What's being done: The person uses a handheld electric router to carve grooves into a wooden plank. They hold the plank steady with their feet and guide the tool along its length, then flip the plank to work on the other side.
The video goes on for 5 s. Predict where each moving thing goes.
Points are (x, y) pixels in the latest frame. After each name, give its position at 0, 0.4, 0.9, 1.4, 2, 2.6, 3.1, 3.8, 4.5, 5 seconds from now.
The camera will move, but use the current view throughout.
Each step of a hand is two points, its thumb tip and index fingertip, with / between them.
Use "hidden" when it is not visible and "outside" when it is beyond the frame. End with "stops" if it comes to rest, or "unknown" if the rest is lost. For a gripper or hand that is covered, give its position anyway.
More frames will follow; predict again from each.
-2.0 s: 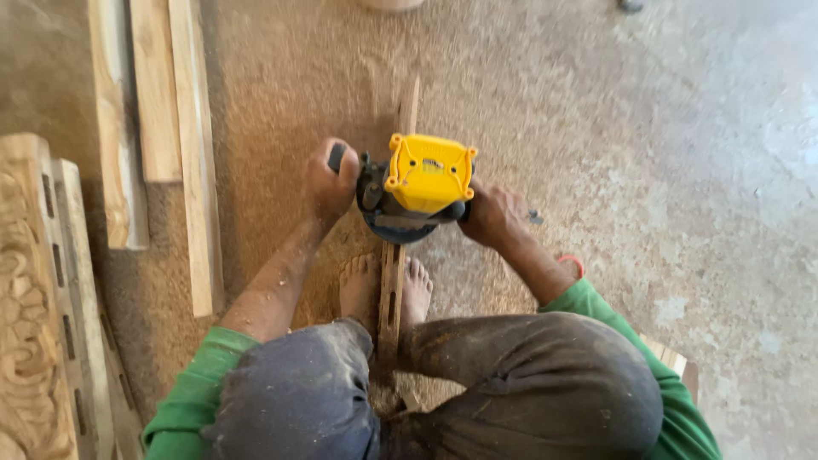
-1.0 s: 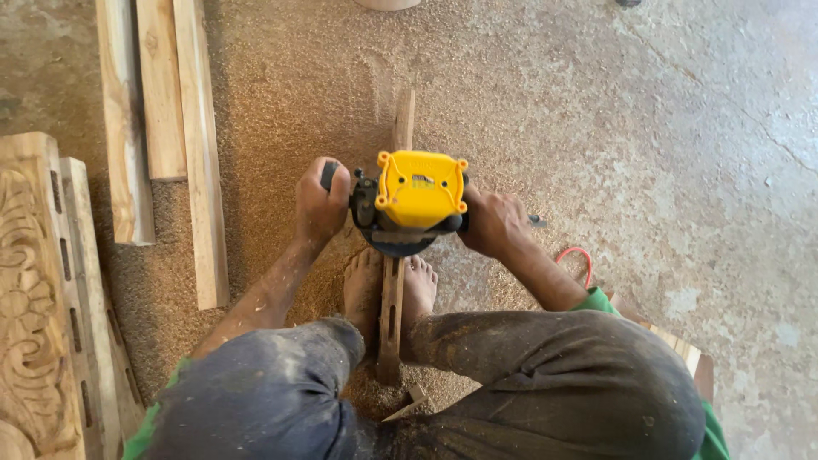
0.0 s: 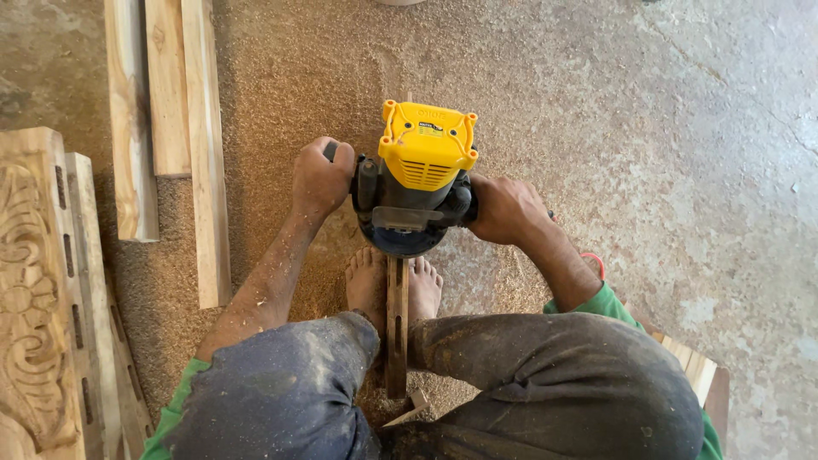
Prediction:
yellow and black electric router: (414, 180) (420, 183) (419, 200) (419, 172) (417, 169) (416, 173) (416, 171) (413, 188) (411, 170) (408, 171)
left hand: (343, 148)/(342, 160) (349, 152)/(349, 164) (347, 165)/(349, 174) (350, 137)/(349, 149) (347, 135)/(349, 145) (347, 139)/(348, 152) (348, 136)/(349, 147) (345, 144)/(347, 155) (344, 132)/(345, 141) (342, 135)/(343, 147)
right hand: (454, 212)/(468, 197) (463, 213)/(474, 201) (468, 221)/(475, 210) (464, 203)/(473, 189) (461, 196)/(471, 187) (460, 197)/(470, 189) (460, 196)/(472, 189) (460, 199)/(466, 184) (459, 191)/(464, 174) (455, 190)/(462, 179)

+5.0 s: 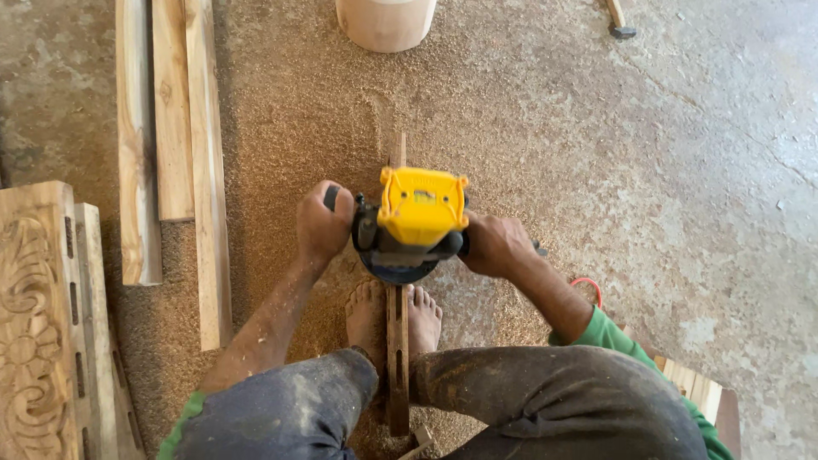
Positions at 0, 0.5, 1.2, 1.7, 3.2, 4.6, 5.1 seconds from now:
yellow and black electric router: (410, 224) (411, 231) (411, 226) (408, 225) (407, 196) (404, 199) (402, 185)
left hand: (343, 192)/(344, 202) (342, 194)/(343, 201) (344, 189)/(342, 196) (340, 187)/(340, 195) (342, 169)/(342, 179) (340, 167)/(341, 179) (339, 156)/(339, 169)
right hand: (458, 240)/(465, 228) (460, 240)/(465, 227) (456, 237)/(463, 222) (452, 234)/(459, 225) (451, 219)/(462, 213) (446, 220)/(453, 205) (439, 212)/(453, 200)

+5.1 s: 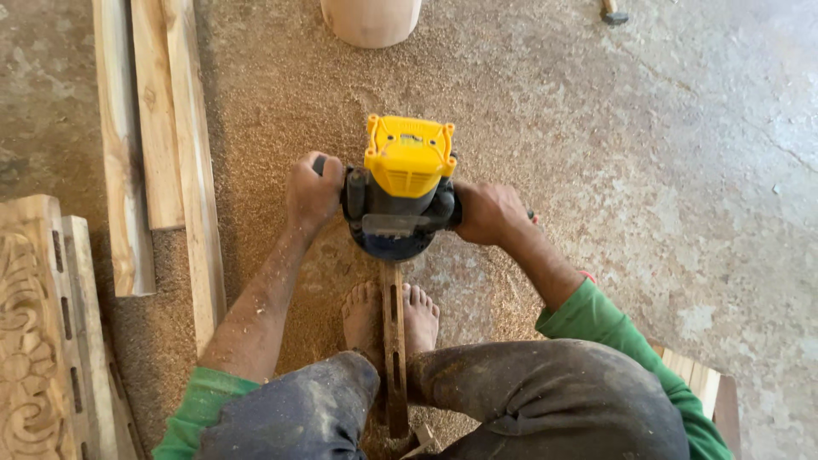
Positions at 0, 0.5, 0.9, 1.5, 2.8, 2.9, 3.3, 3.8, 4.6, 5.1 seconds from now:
yellow and black electric router: (401, 187) (401, 187) (400, 213) (397, 185) (393, 221) (395, 230) (399, 256) (399, 268) (394, 221) (392, 149)
left hand: (333, 159)/(334, 172) (333, 161)/(333, 173) (332, 176)/(333, 184) (333, 154)/(333, 168) (326, 188)/(328, 193) (327, 198)/(328, 203) (329, 224)/(330, 227) (328, 238)/(330, 239) (326, 187)/(328, 194) (331, 128)/(327, 150)
right hand: (441, 213)/(454, 200) (442, 218)/(454, 204) (445, 219)/(454, 211) (439, 216)/(451, 199) (442, 229)/(451, 223) (445, 237)/(454, 230) (448, 259)/(458, 253) (451, 273)/(460, 268) (439, 228)/(448, 219) (434, 184)/(438, 171)

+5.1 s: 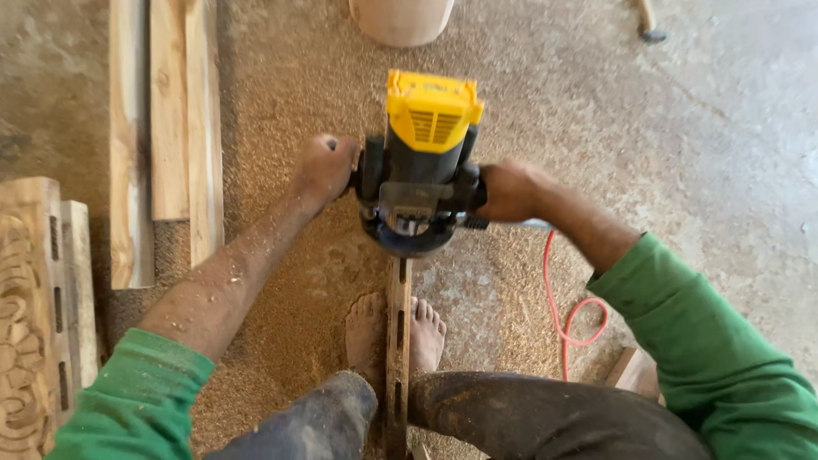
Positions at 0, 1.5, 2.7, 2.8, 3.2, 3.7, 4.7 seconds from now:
yellow and black electric router: (421, 164) (411, 168) (409, 182) (408, 186) (408, 193) (407, 205) (403, 164)
left hand: (355, 136)/(349, 160) (341, 129)/(340, 149) (335, 135)/(337, 146) (334, 139)/(336, 149) (334, 149)/(337, 160) (336, 158)/(334, 164) (334, 128)/(335, 148)
right hand: (464, 206)/(467, 190) (448, 203)/(462, 183) (450, 203)/(460, 197) (451, 206)/(461, 200) (452, 208)/(464, 203) (454, 213)/(459, 194) (441, 202)/(456, 180)

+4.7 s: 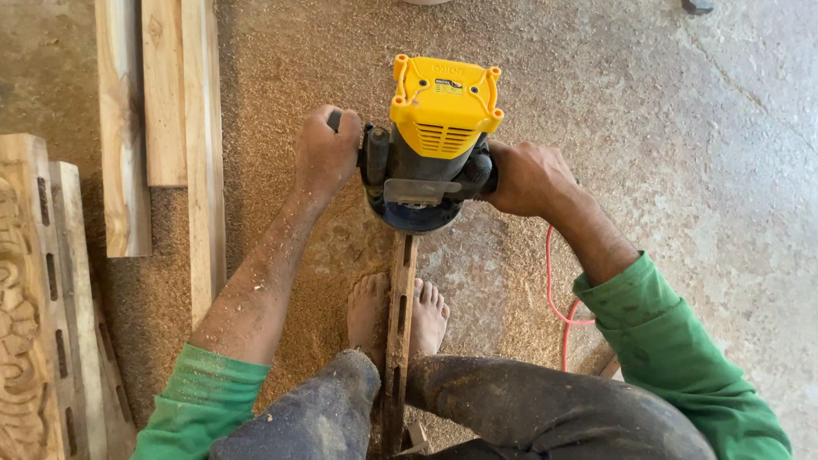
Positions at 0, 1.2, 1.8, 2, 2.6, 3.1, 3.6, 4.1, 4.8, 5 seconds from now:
yellow and black electric router: (429, 144) (428, 171) (428, 157) (427, 181) (427, 166) (426, 169) (427, 157) (427, 142) (428, 154) (427, 136)
left hand: (355, 100)/(354, 123) (353, 120)/(354, 140) (360, 103)/(357, 125) (359, 116)/(359, 131) (359, 104)/(359, 122) (357, 108)/(357, 123) (358, 98)/(358, 118) (358, 85)/(356, 108) (362, 91)/(360, 111) (362, 83)/(362, 103)
right hand: (467, 189)/(485, 165) (483, 200)/(488, 189) (475, 186)/(490, 177) (477, 193)/(483, 177) (474, 186)/(481, 170) (476, 188)/(485, 172) (473, 181)/(485, 169) (471, 175)/(486, 160) (475, 181)/(485, 169) (468, 175)/(483, 164)

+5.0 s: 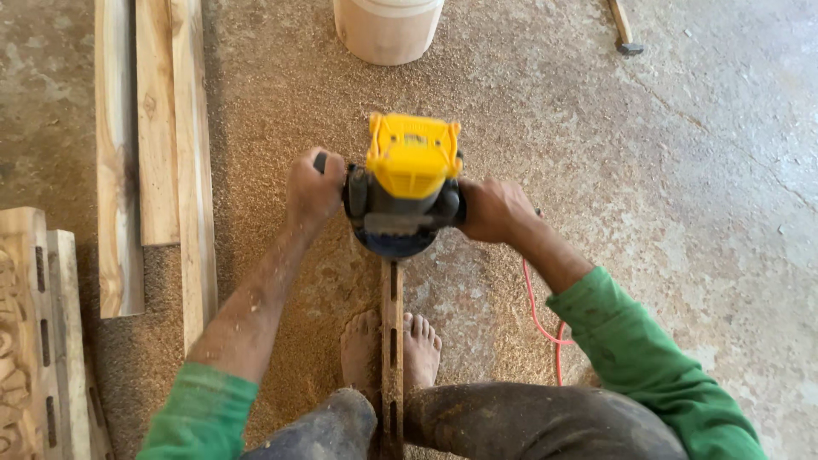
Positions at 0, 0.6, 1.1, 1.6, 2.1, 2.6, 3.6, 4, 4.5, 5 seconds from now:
yellow and black electric router: (404, 184) (404, 179) (406, 190) (408, 196) (407, 197) (405, 184) (405, 160) (408, 182) (407, 188) (409, 166)
left hand: (342, 145)/(343, 161) (343, 138)/(343, 158) (342, 145)/(344, 160) (343, 144)/(342, 156) (342, 139)/(341, 155) (345, 136)/(343, 152) (345, 118)/(343, 135) (345, 132)/(345, 148) (345, 136)/(344, 148) (346, 121)/(346, 138)
right hand: (445, 215)/(457, 204) (444, 211)/(459, 198) (447, 214)/(458, 208) (450, 212)/(458, 205) (449, 210)/(456, 201) (448, 209)/(457, 193) (438, 202)/(459, 186) (449, 201)/(455, 189) (449, 206)/(450, 188) (441, 199)/(459, 184)

